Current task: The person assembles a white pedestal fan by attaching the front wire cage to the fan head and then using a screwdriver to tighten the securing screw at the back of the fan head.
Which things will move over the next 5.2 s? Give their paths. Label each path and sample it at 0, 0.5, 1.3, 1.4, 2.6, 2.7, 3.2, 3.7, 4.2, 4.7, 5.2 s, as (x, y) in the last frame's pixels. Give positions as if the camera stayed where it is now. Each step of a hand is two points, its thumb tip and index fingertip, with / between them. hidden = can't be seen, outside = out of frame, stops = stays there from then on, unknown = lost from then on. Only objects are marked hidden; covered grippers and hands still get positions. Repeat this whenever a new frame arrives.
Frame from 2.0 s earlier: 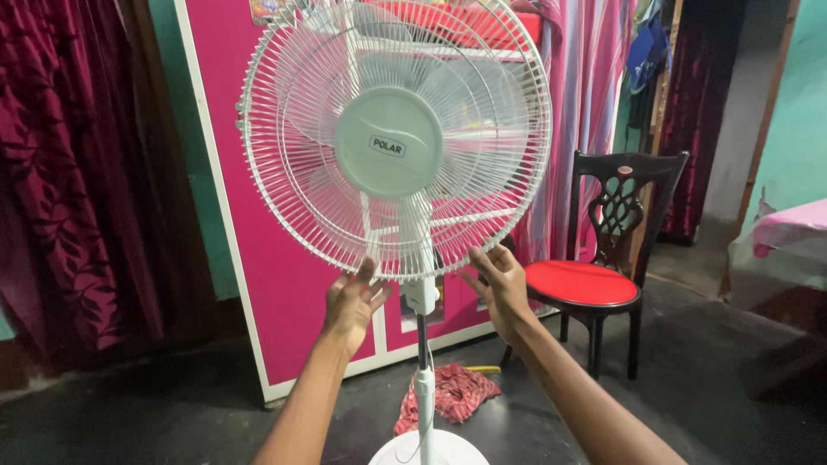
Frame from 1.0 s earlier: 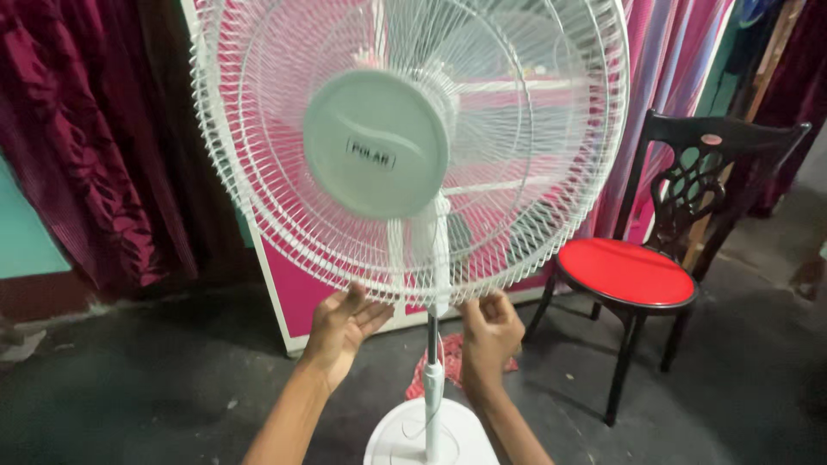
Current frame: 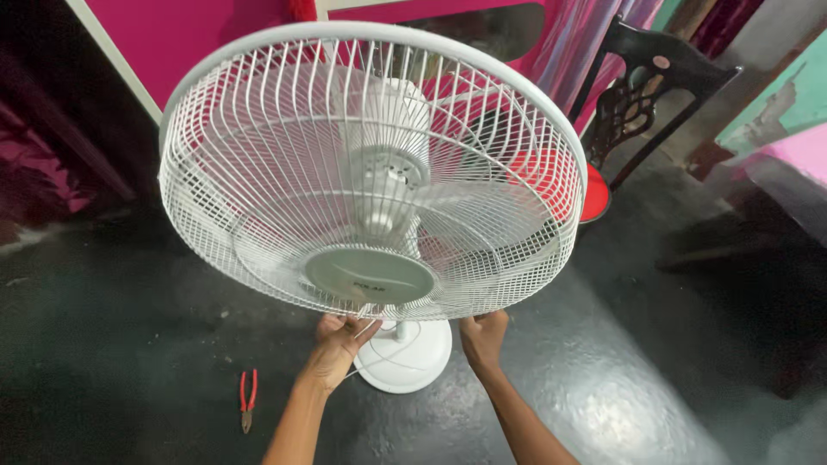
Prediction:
white pedestal fan: (377, 200) (389, 207) (382, 213) (381, 214) (366, 213) (368, 216) (370, 232) (383, 219) (384, 231) (384, 248) (384, 248)
left hand: (361, 324)/(365, 312) (346, 304)/(369, 278) (338, 306)/(341, 292) (337, 308)/(340, 293) (335, 302)/(323, 296) (335, 296)/(324, 296) (306, 316)/(325, 305) (213, 82)/(217, 45) (207, 87)/(227, 87) outside outside
right hand: (462, 299)/(463, 300) (465, 298)/(464, 292) (505, 292)/(506, 284) (506, 293)/(505, 287) (525, 238)/(528, 221) (525, 235)/(527, 221) (485, 193)/(521, 76) (497, 212)/(514, 84) (497, 223)/(521, 103) outside outside

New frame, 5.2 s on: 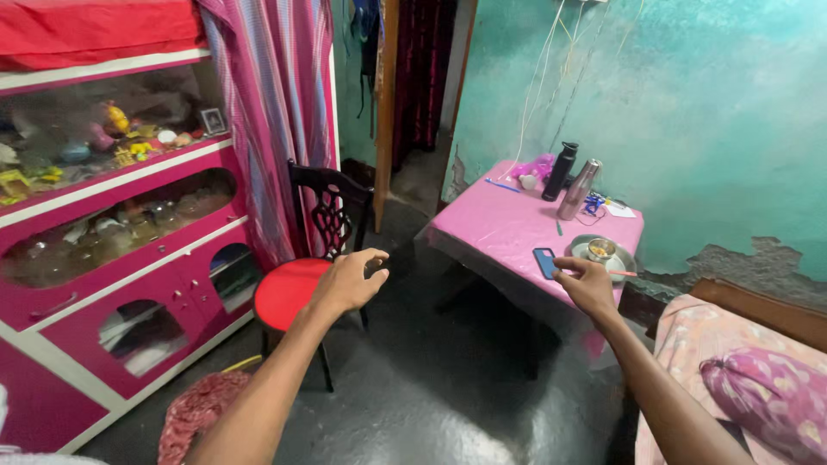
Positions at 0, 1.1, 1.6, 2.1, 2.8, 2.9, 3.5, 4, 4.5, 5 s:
small green screwdriver: (558, 226) (558, 226) (557, 239) (516, 160) (351, 193) (333, 216) (123, 343) (67, 395) (33, 380) (70, 359)
left hand: (386, 273)/(384, 256) (492, 211)/(490, 209) (506, 219)/(505, 216) (473, 167)/(473, 165) (147, 292)/(144, 282) (66, 327)/(67, 315) outside outside outside outside
right hand: (558, 277)/(557, 263) (560, 248)/(560, 250) (554, 239)/(551, 243) (520, 158)/(508, 156) (349, 189)/(338, 200) (335, 215)/(322, 221) (89, 382)/(104, 352) outside/(82, 369) outside/(51, 374) (49, 370)/(93, 386)

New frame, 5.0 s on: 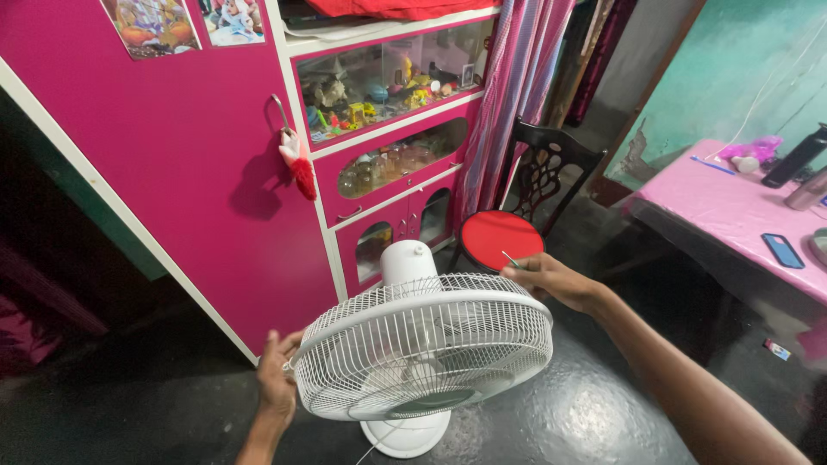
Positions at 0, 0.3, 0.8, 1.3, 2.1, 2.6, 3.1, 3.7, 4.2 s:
white pedestal fan: (420, 346) (421, 344) (449, 312) (482, 296) (466, 282) (456, 292) (428, 331) (418, 368) (427, 356)
small green screwdriver: (516, 264) (510, 254) (521, 210) (549, 198) (643, 255) (517, 375) (416, 397) (414, 388) (426, 384)
left hand: (274, 333)/(311, 333) (304, 356)/(326, 347) (345, 346)/(370, 331) (391, 325)/(418, 325) (376, 363)/(384, 334) (379, 360)/(389, 352) (377, 371)/(374, 353) (411, 381)/(407, 365) (419, 372)/(417, 355)
right hand: (505, 269)/(515, 288) (497, 261)/(493, 277) (511, 218)/(509, 232) (536, 212)/(537, 219) (634, 255)/(633, 247) (502, 377)/(512, 367) (402, 400)/(416, 389) (403, 397)/(416, 380) (418, 391)/(434, 379)

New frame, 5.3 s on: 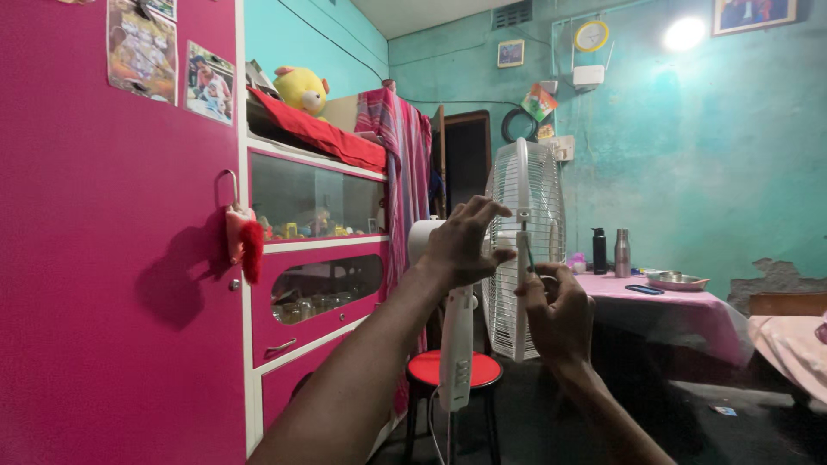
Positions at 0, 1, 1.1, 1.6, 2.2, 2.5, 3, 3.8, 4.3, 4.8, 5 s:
white pedestal fan: (514, 248) (501, 241) (495, 240) (447, 248) (475, 260) (470, 262) (453, 269) (455, 270) (462, 270) (468, 248) (469, 246)
small green screwdriver: (531, 262) (565, 281) (566, 284) (555, 277) (539, 267) (529, 264) (522, 265) (526, 265) (524, 262) (521, 248) (518, 251)
left hand: (512, 259)/(507, 214) (415, 217)/(413, 223) (409, 213)/(410, 216) (359, 216)/(319, 219) (495, 239)/(518, 193) (502, 235)/(515, 202) (505, 233)/(515, 200) (505, 234)/(516, 200) (506, 231)/(518, 199) (504, 233)/(511, 207) (503, 237)/(499, 229)
right hand: (533, 276)/(535, 269) (515, 285)/(567, 255) (524, 281)/(570, 251) (513, 296)/(540, 260) (545, 280)/(536, 260) (532, 281)/(528, 267) (520, 280)/(520, 266) (522, 274)/(533, 258) (522, 275)/(531, 267) (516, 267)/(522, 257) (515, 269)/(521, 260)

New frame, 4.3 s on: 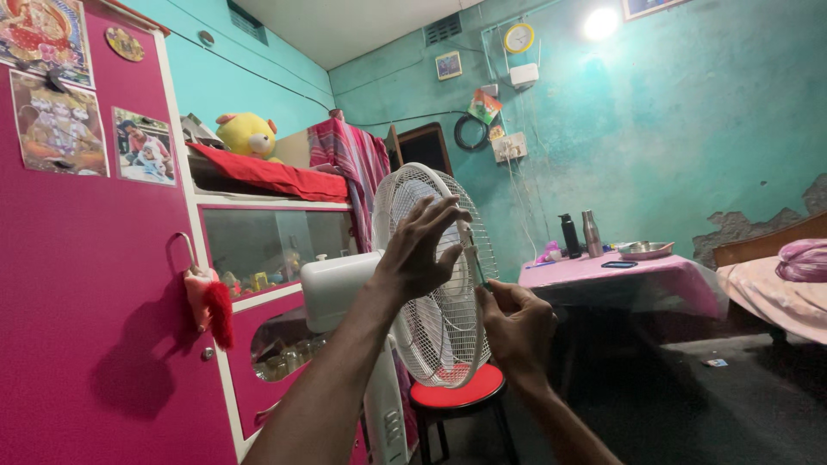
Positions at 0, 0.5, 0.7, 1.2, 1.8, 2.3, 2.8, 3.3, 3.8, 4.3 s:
white pedestal fan: (424, 297) (425, 275) (424, 273) (413, 278) (415, 272) (418, 268) (416, 269) (407, 269) (415, 271) (416, 272)
left hand: (459, 250)/(463, 218) (455, 253)/(457, 228) (455, 258)/(450, 251) (476, 268)/(468, 271) (479, 278)/(472, 286) (483, 273)/(474, 283) (479, 271)/(467, 287) (473, 270)/(475, 277) (491, 273)/(484, 276) (482, 273)/(485, 284)
right hand: (482, 289)/(490, 280) (475, 284)/(479, 272) (475, 285)/(480, 275) (464, 296)/(481, 281) (480, 292)/(492, 267) (478, 287)/(482, 283) (468, 289)/(479, 292) (472, 277)/(483, 267) (479, 288)/(490, 284) (474, 297)/(486, 289)

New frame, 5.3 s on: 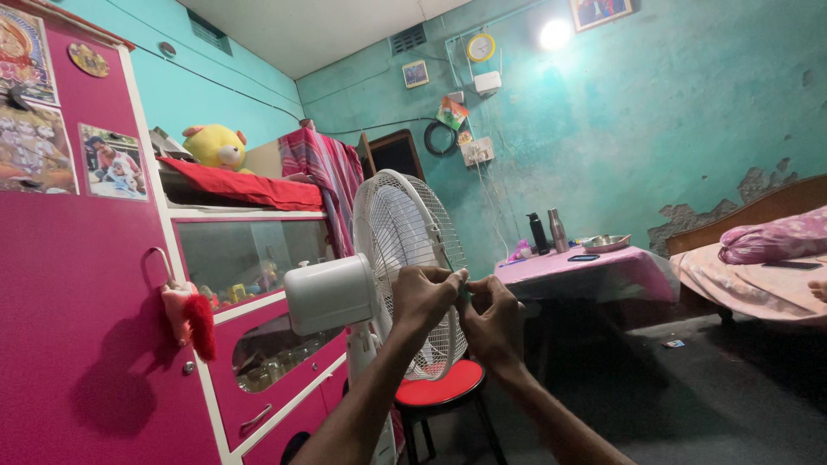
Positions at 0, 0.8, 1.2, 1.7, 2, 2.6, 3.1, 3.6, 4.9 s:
small green screwdriver: (460, 284) (457, 287) (457, 288) (457, 288) (455, 287) (434, 287) (447, 282) stops
left hand: (460, 273)/(459, 281) (459, 273)/(458, 284) (455, 274)/(454, 284) (456, 274)/(453, 284) (456, 275)/(453, 284) (409, 284)/(421, 208) (418, 298)/(433, 222) (422, 297)/(436, 224) (425, 298)/(431, 204)
right hand: (456, 285)/(466, 290) (450, 289)/(463, 295) (447, 294)/(459, 297) (447, 294)/(460, 299) (446, 293)/(459, 297) (431, 299)/(443, 300) (445, 295)/(454, 298) (447, 296)/(459, 297) (449, 296)/(450, 299)

